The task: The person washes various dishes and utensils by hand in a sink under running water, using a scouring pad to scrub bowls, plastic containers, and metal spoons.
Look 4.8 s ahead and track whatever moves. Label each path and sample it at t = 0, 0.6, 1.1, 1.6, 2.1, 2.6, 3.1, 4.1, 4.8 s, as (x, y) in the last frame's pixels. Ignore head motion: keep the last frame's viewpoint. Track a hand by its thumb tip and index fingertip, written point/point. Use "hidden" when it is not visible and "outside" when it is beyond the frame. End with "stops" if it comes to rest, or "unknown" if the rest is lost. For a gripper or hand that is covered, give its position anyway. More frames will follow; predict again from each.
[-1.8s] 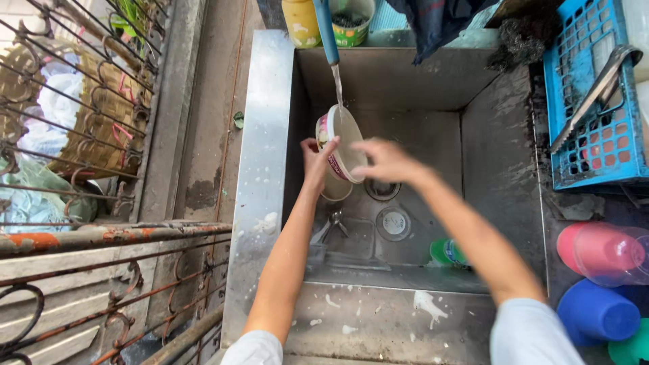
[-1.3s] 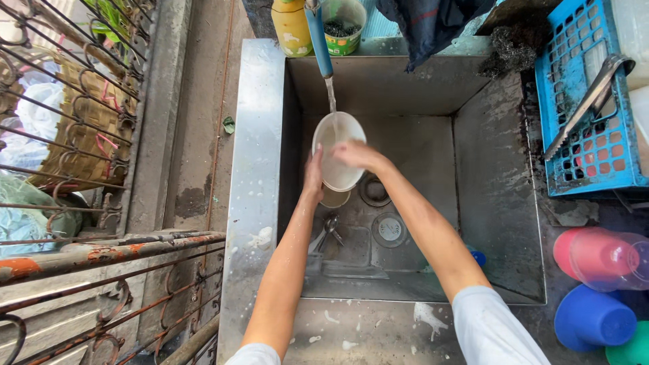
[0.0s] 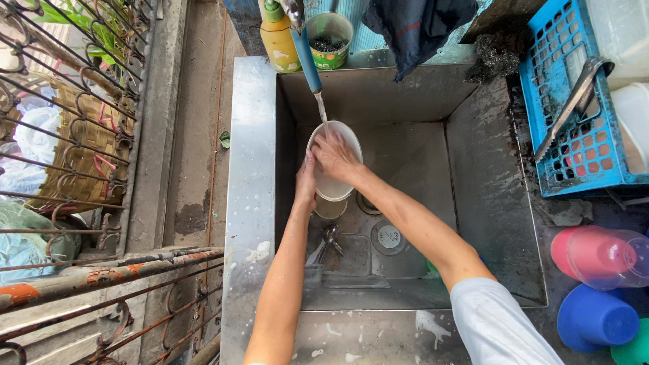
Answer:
oval white tub with pink label: (334, 160) (336, 160) (330, 155) (336, 155) (325, 153) (320, 144) (332, 148) (397, 169) outside
small round pink cup with white interior: (330, 207) (330, 207) (330, 207) (330, 207) (330, 207) (330, 207) (330, 207) (343, 203) (367, 183)
left hand: (309, 149)/(311, 146) (312, 152)/(312, 149) (308, 145)/(309, 143) (290, 147)/(304, 150) (311, 148)/(288, 149) (330, 164)/(294, 145) (312, 151)/(316, 156) (354, 209)/(352, 201) (350, 177)/(352, 186)
right hand: (320, 165)/(318, 155) (321, 134)/(324, 133) (322, 177)/(321, 161) (351, 124)/(351, 133) (359, 128)/(349, 136) (331, 113)/(320, 120) (340, 112)/(337, 106) (391, 188)/(406, 141) outside

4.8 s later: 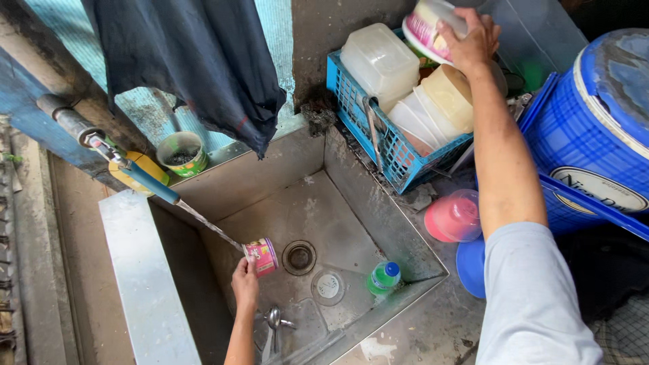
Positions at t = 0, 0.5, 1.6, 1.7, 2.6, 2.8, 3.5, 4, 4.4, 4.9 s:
small round pink cup with white interior: (261, 257) (230, 242) (212, 240) (204, 246) (207, 256) (202, 259) (196, 263) (201, 262) (198, 263) (209, 246)
left hand: (252, 258)/(259, 263) (231, 247)/(225, 240) (230, 253)/(200, 244) (219, 249)/(194, 248) (193, 255)/(188, 257) (188, 258)/(184, 260) (185, 258)/(183, 259) (183, 261)/(187, 261) (184, 259)/(190, 260) (212, 248)/(192, 240)

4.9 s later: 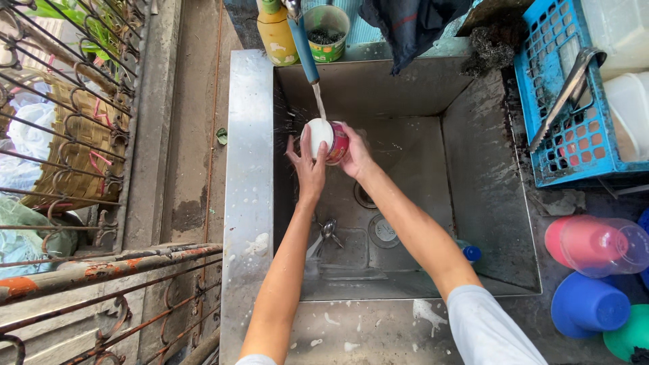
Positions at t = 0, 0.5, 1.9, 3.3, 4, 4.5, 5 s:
bunch of spoons and forks: (323, 238) (323, 238) (323, 238) (308, 226) (315, 134) (311, 138) (304, 137)
left hand: (323, 144)/(307, 126) (309, 138)/(328, 132) (316, 152)/(317, 145) (310, 146)/(310, 140) (320, 150)/(302, 146) (316, 148)/(325, 151) (307, 148)/(312, 154)
right hand: (340, 121)/(333, 126) (341, 139)/(339, 120) (414, 131)/(406, 120) (291, 218)/(315, 210) (310, 142)/(310, 142) (317, 139)/(316, 129) (317, 134)/(313, 141)

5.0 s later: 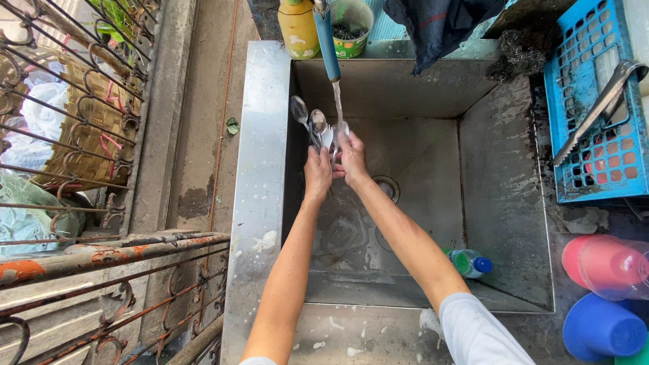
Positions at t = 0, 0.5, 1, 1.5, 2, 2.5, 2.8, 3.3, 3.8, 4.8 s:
bunch of spoons and forks: (321, 135) (334, 140) (332, 143) (336, 140) (335, 139) (344, 147) (343, 151) (350, 154) (358, 146) (340, 145)
left hand: (324, 146)/(329, 153) (329, 149)/(339, 156) (331, 151)/(338, 162) (334, 153)/(340, 160) (334, 153)/(341, 159) (341, 151)/(350, 163) (338, 150)/(341, 168) (339, 144)/(352, 160) (347, 142)/(350, 147) (358, 159)/(350, 162)
right hand: (336, 133)/(331, 139) (347, 127)/(349, 136) (337, 133)/(339, 132) (344, 124)/(338, 126) (349, 120)/(334, 133) (336, 122)/(337, 116) (337, 129)/(339, 135) (332, 130)/(338, 144) (338, 131)/(344, 134) (317, 135)/(313, 128)

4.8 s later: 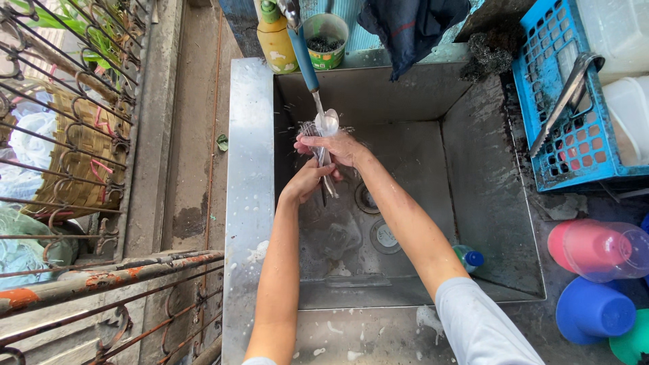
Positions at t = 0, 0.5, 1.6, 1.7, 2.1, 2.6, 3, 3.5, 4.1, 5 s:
bunch of spoons and forks: (321, 150) (327, 160) (410, 155) (495, 145) outside outside outside outside hidden hidden
small clear rectangular plastic container: (338, 238) (338, 238) (338, 238) (338, 238) (338, 238) (338, 238) (338, 238) (338, 238) (338, 238) (327, 152)
left hand: (341, 163)/(335, 167) (344, 162)/(343, 164) (412, 193)/(402, 181) (450, 209)/(445, 177) (438, 218)/(440, 209) (397, 218)/(396, 210) (393, 223)/(393, 217) (383, 212)/(381, 206) (339, 181)/(336, 173) (317, 168)/(314, 151)
right hand: (299, 143)/(296, 136) (314, 108)/(302, 114) (389, 150)/(401, 147) (474, 140)/(483, 142) outside outside outside outside (397, 183)/(392, 174) (334, 139)/(317, 148)

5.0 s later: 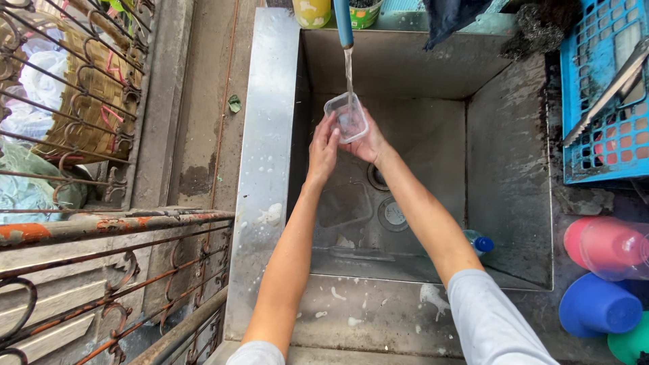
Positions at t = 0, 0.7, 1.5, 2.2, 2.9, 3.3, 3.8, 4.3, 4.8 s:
small clear rectangular plastic container: (346, 118) (346, 125) (348, 118) (343, 115) (341, 123) (347, 127) (359, 133) (329, 112) (332, 122)
dark steel scouring pad: (362, 3) (362, 3) (362, 3) (362, 3) (362, 3) (362, 3) (362, 3) (355, 55) (347, 113)
left hand: (336, 131)/(335, 113) (328, 129)/(332, 116) (353, 141)/(328, 107) (353, 137)/(329, 110) (346, 139)/(326, 104) (329, 120)/(332, 113) (344, 143)/(353, 113) (304, 104)/(321, 95) (298, 108)/(320, 97)
right hand: (356, 103)/(337, 112) (350, 96)/(352, 105) (363, 93)/(359, 103) (337, 124)/(355, 86) (349, 103)/(364, 88) (357, 107)/(361, 89) (376, 5)/(371, 3) outside (338, 115)/(341, 101)

